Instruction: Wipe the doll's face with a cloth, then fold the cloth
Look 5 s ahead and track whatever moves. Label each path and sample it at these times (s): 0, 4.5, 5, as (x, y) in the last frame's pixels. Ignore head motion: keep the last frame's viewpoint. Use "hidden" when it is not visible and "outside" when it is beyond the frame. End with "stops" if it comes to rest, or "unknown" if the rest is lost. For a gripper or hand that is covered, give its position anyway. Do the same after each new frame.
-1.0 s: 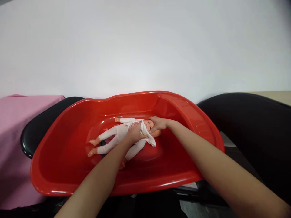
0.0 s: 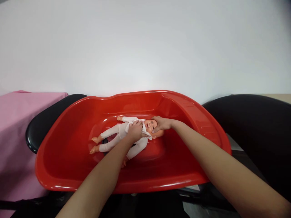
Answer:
white cloth with yellow animal print: hidden (121, 128) (127, 125)

